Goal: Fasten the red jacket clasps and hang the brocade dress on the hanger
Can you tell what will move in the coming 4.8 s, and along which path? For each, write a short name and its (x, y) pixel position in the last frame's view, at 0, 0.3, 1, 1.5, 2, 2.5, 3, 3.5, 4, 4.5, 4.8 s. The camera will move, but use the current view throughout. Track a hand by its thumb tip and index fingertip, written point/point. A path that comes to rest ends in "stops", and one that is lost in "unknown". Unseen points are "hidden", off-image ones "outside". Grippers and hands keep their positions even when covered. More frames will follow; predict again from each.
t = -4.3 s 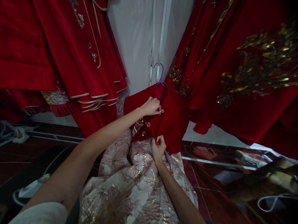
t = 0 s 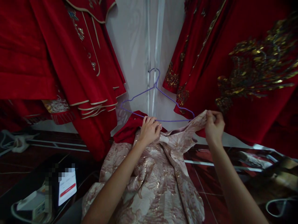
red short jacket with jeweled clasps: (129, 129) (129, 129) (129, 129) (129, 129) (129, 129) (125, 132) (122, 126) (130, 116) (133, 121) (136, 117) (142, 113)
pink-gold brocade dress: (150, 177) (149, 177) (149, 176) (148, 171) (147, 172) (146, 171) (146, 173) (146, 177) (138, 177) stops
left hand: (160, 125)/(160, 126) (161, 125)/(160, 126) (168, 123)/(169, 124) (121, 113)/(123, 114) (133, 103)/(135, 103) (132, 119)/(130, 118) (128, 105)/(128, 105) (153, 100)/(151, 103) (142, 106)/(141, 110) (143, 106)/(142, 109) (146, 105)/(145, 106)
right hand: (210, 113)/(208, 114) (211, 113)/(209, 113) (179, 99)/(179, 101) (183, 96)/(183, 99) (182, 97)/(183, 100) (183, 97)/(183, 100) (182, 97)/(183, 100) (182, 99)/(183, 103) unknown

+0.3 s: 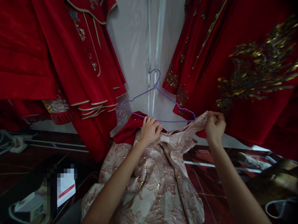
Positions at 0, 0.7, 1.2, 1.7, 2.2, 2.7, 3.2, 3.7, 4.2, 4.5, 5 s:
red short jacket with jeweled clasps: (129, 129) (129, 129) (129, 129) (129, 129) (125, 133) (123, 126) (132, 117) (134, 121) (137, 118) (142, 114) (152, 113)
pink-gold brocade dress: (150, 177) (151, 177) (149, 172) (149, 173) (149, 173) (148, 174) (149, 177) (143, 189) stops
left hand: (161, 126)/(161, 127) (169, 123)/(169, 125) (121, 113)/(123, 115) (134, 104)/(135, 104) (132, 120)/(130, 118) (128, 105)/(128, 106) (153, 101)/(152, 103) (142, 106)/(141, 110) (143, 107)/(142, 110) (147, 105)/(146, 106) (148, 108)/(148, 108)
right hand: (212, 114)/(210, 114) (180, 99)/(179, 102) (183, 97)/(184, 100) (183, 98)/(183, 101) (183, 98)/(183, 101) (182, 98)/(183, 101) (182, 100)/(183, 104) unknown

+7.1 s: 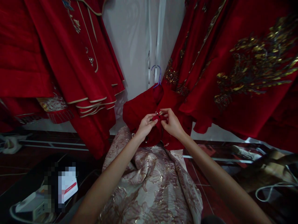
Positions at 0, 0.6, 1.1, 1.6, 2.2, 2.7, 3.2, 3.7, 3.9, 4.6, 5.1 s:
left hand: (159, 121)/(157, 116) (159, 119)/(158, 116) (161, 118)/(160, 118) (161, 118)/(160, 119) (162, 120)/(164, 119) (162, 118)/(164, 117) (159, 130)/(159, 128) (145, 127)/(144, 126) (146, 129)/(146, 126) (147, 127)/(146, 125) (146, 146)/(146, 142)
right hand: (165, 121)/(161, 111) (164, 121)/(160, 112) (163, 116)/(161, 110) (163, 116)/(161, 111) (162, 133)/(167, 112) (172, 129)/(174, 123) (164, 134)/(164, 129) (153, 128)/(154, 127) (150, 127)/(151, 126) (149, 124)/(149, 123) (162, 139)/(159, 136)

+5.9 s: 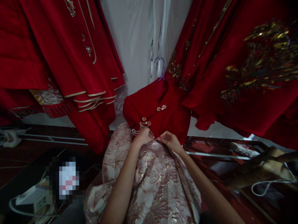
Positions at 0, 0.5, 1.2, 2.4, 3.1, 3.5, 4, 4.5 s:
left hand: (151, 139)/(153, 138) (155, 139)/(154, 138) (153, 139)/(154, 137) (157, 139)/(153, 136) (145, 119)/(147, 121) (147, 120)/(148, 121) (165, 112)/(164, 108) (166, 108)/(165, 108)
right hand: (159, 139)/(161, 138) (158, 136)/(159, 135) (158, 136)/(158, 135) (158, 138)/(158, 137) (164, 141)/(164, 140) (161, 142)/(161, 141) (174, 148)/(172, 145) (176, 142)/(172, 140)

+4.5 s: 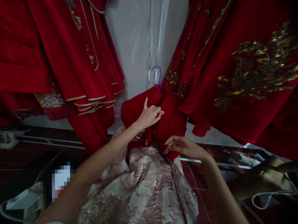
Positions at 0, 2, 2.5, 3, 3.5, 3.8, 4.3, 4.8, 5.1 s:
red short jacket with jeweled clasps: (155, 118) (157, 105) (125, 128) stops
pink-gold brocade dress: (145, 183) (145, 183) (146, 170) (145, 172) (148, 175) (146, 176) (146, 177) (147, 175) (146, 174)
right hand: (170, 147)/(166, 145) (181, 97)/(184, 103) (187, 101)/(184, 105) (195, 110)/(195, 112) (192, 109)/(191, 110) (207, 110)/(207, 110) (198, 102)/(198, 102) (183, 96)/(183, 97) (184, 96)/(184, 97)

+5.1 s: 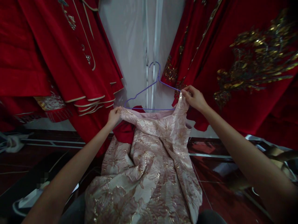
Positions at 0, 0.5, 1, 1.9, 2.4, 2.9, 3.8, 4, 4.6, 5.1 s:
red short jacket with jeweled clasps: (125, 131) (125, 131) (126, 128) (131, 118) (137, 113) (135, 109) (142, 106) (147, 105) (154, 102) (158, 104)
left hand: (121, 108)/(123, 110) (126, 99)/(128, 103) (129, 112)/(128, 112) (139, 93)/(139, 98) (154, 110)/(149, 114) (145, 112)/(143, 117) (144, 100)/(142, 101) (145, 99)/(142, 101) (145, 102)/(141, 104) (148, 103)/(145, 105)
right hand: (182, 91)/(183, 92) (182, 92)/(183, 93) (181, 93)/(181, 95) (181, 94)/(184, 96) (175, 97)/(182, 101) (161, 105)/(159, 105) (165, 103)/(164, 98) (170, 97)/(170, 91) (205, 96)/(201, 90) (179, 106)/(179, 104)

